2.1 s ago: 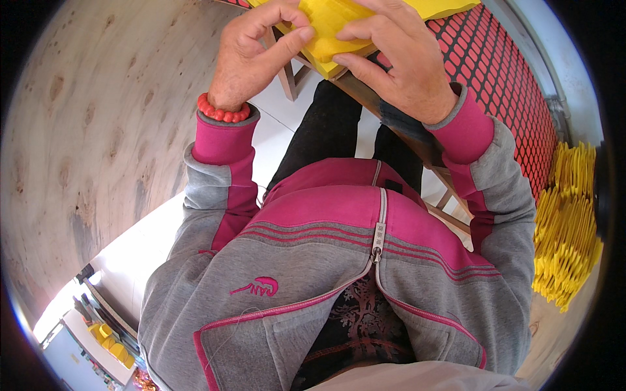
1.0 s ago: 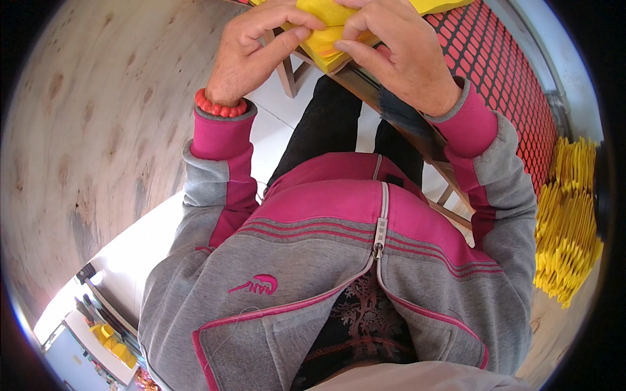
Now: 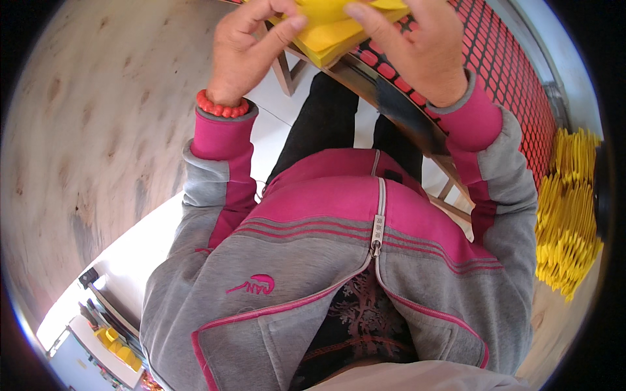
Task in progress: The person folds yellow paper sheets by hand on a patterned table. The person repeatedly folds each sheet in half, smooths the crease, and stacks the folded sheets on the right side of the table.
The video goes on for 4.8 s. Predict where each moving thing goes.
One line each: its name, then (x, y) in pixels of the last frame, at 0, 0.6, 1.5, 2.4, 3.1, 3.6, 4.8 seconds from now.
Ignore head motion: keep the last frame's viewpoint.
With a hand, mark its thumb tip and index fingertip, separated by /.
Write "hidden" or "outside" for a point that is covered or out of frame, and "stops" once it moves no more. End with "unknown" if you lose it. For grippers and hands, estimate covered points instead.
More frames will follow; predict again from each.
bunch of yellow paper sheets: (325, 8) (319, 14) outside outside (315, 1) (318, 5) (313, 1)
left hand: (298, 24)/(293, 22) (276, 13)/(285, 8) (293, 16)/(312, 13) (298, 32)/(299, 27) (298, 28)/(291, 25) (303, 25)/(298, 26) (295, 44)/(305, 21)
right hand: (351, 10)/(366, 0) (398, 121)/(400, 110) (357, 73)/(357, 52) (336, 45)/(337, 33) (336, 43)/(338, 31) (332, 42)/(334, 26) (336, 44)/(344, 31)

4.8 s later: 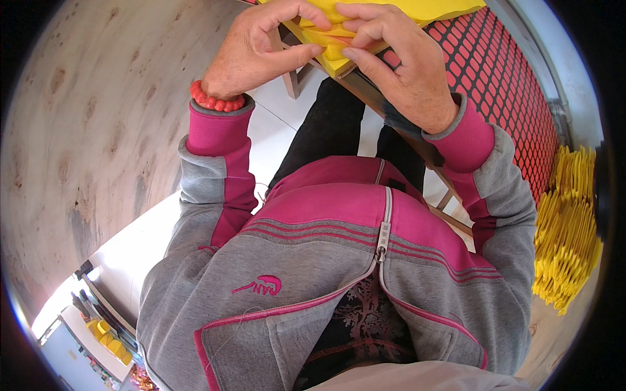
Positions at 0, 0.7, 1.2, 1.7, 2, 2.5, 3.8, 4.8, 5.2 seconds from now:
bunch of yellow paper sheets: (333, 9) (331, 10) (336, 17) (334, 15) (335, 15) (336, 18) (370, 7) (362, 1) (355, 4)
left hand: (311, 51)/(322, 28) (324, 43)/(323, 34) (321, 30)/(313, 32) (322, 41)/(316, 29) (322, 34)/(313, 33) (320, 34)/(313, 32) (308, 9)/(306, 1) (288, 20)/(314, 16) (313, 33)/(319, 25)
right hand: (353, 54)/(362, 43) (350, 62)/(367, 40) (353, 57)/(360, 44) (354, 58)/(364, 45) (353, 55)/(361, 43) (352, 57)/(363, 44) (412, 123)/(412, 119) (355, 61)/(353, 44) (359, 50)/(359, 40)

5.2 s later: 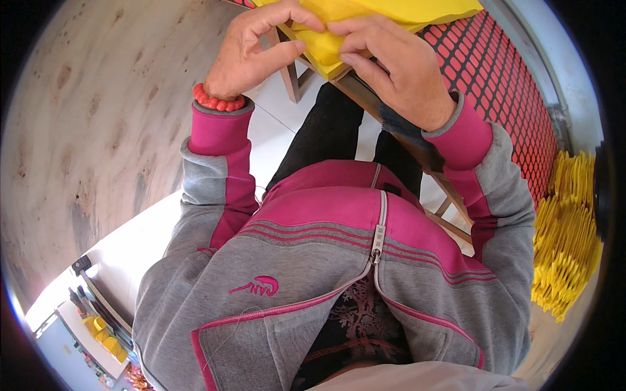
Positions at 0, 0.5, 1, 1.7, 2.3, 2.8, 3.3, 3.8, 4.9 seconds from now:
bunch of yellow paper sheets: (347, 9) (333, 11) (325, 12) (329, 21) stops

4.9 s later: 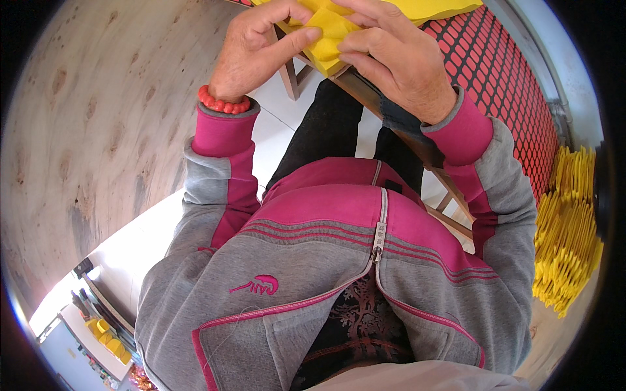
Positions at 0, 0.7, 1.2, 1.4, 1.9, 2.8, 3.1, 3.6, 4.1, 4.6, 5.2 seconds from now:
bunch of yellow paper sheets: (328, 14) (331, 15) (332, 16) (332, 14) (331, 16) (330, 17) (330, 17) (326, 35) (347, 15) (348, 8) (334, 10)
left hand: (312, 37)/(305, 32) (299, 31)/(301, 27) (309, 44)/(308, 39) (313, 37)/(308, 35) (307, 38)/(303, 35) (308, 36)/(304, 34) (310, 35)/(304, 34) (296, 11)/(292, 7) (297, 11)/(291, 3) (299, 18)/(314, 16) (305, 48)/(316, 31)
right hand: (344, 50)/(346, 32) (343, 55)/(356, 45) (345, 58)/(354, 45) (346, 56)/(355, 44) (347, 57)/(351, 45) (344, 56)/(354, 45) (343, 57)/(353, 46) (369, 173)/(371, 162) (398, 133)/(405, 124) (358, 63)/(354, 47) (351, 56)/(354, 45)

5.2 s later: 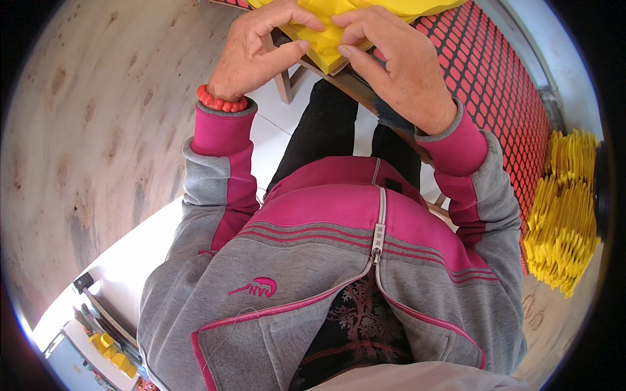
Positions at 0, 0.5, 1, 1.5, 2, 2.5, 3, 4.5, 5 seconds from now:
bunch of yellow paper sheets: (333, 9) outside outside outside (471, 47) (477, 102) (468, 96) (487, 105) (491, 112)
left hand: (306, 46)/(315, 29) (314, 22)/(303, 3) (303, 23)/(331, 8) outside (512, 151)/(515, 145) (503, 88)/(506, 72) (490, 87)/(491, 53) (482, 92)/(484, 65) (482, 93)/(480, 61)
right hand: (350, 52)/(353, 41) (391, 48)/(400, 29) (422, 58)/(421, 43) outside (508, 61)/(497, 54) (515, 96)/(509, 88) (516, 78)/(514, 78) (528, 104)/(523, 104) (528, 112)/(529, 113)

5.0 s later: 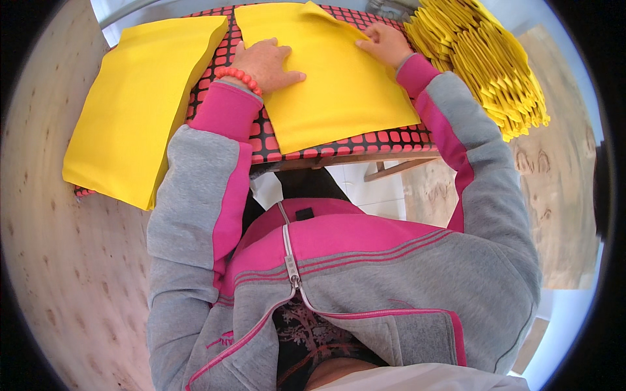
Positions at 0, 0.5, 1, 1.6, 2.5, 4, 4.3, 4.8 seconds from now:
right hand: (361, 40)/(364, 38) (366, 58)/(367, 53) (397, 61)/(398, 74) (410, 71)/(401, 84) (383, 44)/(381, 54) (364, 19)/(363, 30) (384, 45)/(378, 55) (377, 61)/(386, 57)

